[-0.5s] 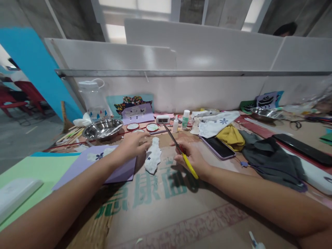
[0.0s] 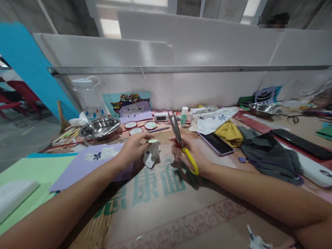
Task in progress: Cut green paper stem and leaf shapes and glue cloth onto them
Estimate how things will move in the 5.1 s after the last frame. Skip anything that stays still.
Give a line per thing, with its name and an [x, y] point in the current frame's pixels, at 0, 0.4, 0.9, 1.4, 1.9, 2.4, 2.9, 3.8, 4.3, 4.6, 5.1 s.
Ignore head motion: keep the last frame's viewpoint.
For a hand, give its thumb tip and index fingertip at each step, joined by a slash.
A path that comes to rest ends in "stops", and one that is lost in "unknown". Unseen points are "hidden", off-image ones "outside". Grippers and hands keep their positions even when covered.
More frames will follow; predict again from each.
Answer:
scissors with yellow and red handles: [183, 145] [181, 142] [190, 138] [180, 148] [178, 155] [177, 156] [179, 154] [183, 144] [183, 147] [178, 161] [182, 153]
green paper piece with white cloth glued on: [151, 152] [164, 155] [172, 147] [145, 120] [141, 115] [142, 116] [141, 118] [165, 142] [168, 145] [166, 155] [169, 164]
left hand: [151, 142]/[155, 138] [161, 149]/[167, 152] [168, 155]/[170, 161] [151, 125]/[148, 129] [146, 127]/[142, 129] [145, 128]/[147, 125] [147, 123]/[143, 125] unknown
right hand: [171, 148]/[170, 141] [171, 149]/[171, 141] [176, 143]/[178, 133] [173, 152]/[168, 148] [168, 162]/[165, 156] [166, 165]/[165, 159] [171, 162]/[165, 154] [172, 150]/[174, 138] [171, 153]/[171, 140] [171, 165]/[166, 150] [169, 157]/[170, 144]

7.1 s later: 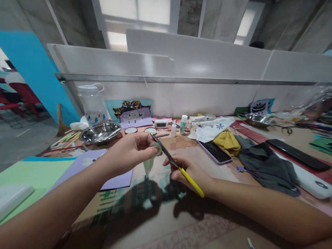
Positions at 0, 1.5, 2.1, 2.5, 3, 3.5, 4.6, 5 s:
scissors with yellow and red handles: [177, 167] [189, 147] [181, 155] [178, 161] [177, 165] stops
green paper piece with white cloth glued on: [150, 156] [162, 154] [158, 138] [147, 124] [148, 125] stops
left hand: [162, 150]/[153, 154] [171, 184]/[169, 176] [163, 147]/[163, 144] [149, 130]/[145, 136] [151, 135]/[155, 129] [150, 136]/[155, 129] [151, 136]/[156, 129] [152, 136]/[156, 128]
right hand: [168, 179]/[165, 168] [174, 152]/[179, 142] [171, 161]/[170, 152] [171, 168]/[167, 163] [168, 173]/[165, 167] [167, 175]/[165, 168] stops

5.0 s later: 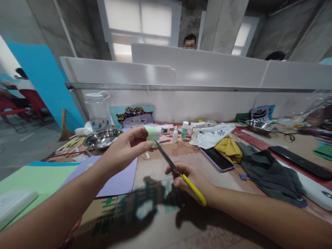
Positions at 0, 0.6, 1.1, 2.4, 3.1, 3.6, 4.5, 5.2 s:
right hand: [168, 183]/[167, 176] [172, 179]/[167, 174] [172, 179]/[167, 173] [170, 180]/[168, 173] [169, 181]/[167, 174] [172, 179]/[167, 173] [171, 181]/[167, 174] [175, 179]/[167, 174]

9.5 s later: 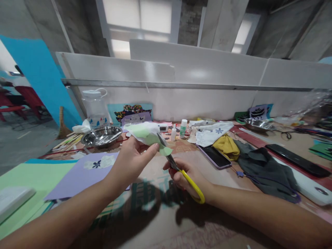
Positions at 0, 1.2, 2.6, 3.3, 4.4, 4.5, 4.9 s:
green paper piece with white cloth glued on: [147, 133] [146, 130] [149, 130] [151, 132] [153, 131] [153, 131] [155, 133]
left hand: [161, 143]/[156, 136] [158, 140]/[155, 131] [158, 140]/[156, 128] [158, 142]/[159, 133] [158, 139]/[156, 131] [158, 140]/[157, 133] [159, 141]/[159, 134]

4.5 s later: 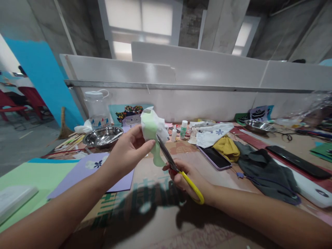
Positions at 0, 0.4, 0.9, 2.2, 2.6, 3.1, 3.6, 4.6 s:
green paper piece with white cloth glued on: [154, 131] [156, 133] [156, 133] [155, 135] stops

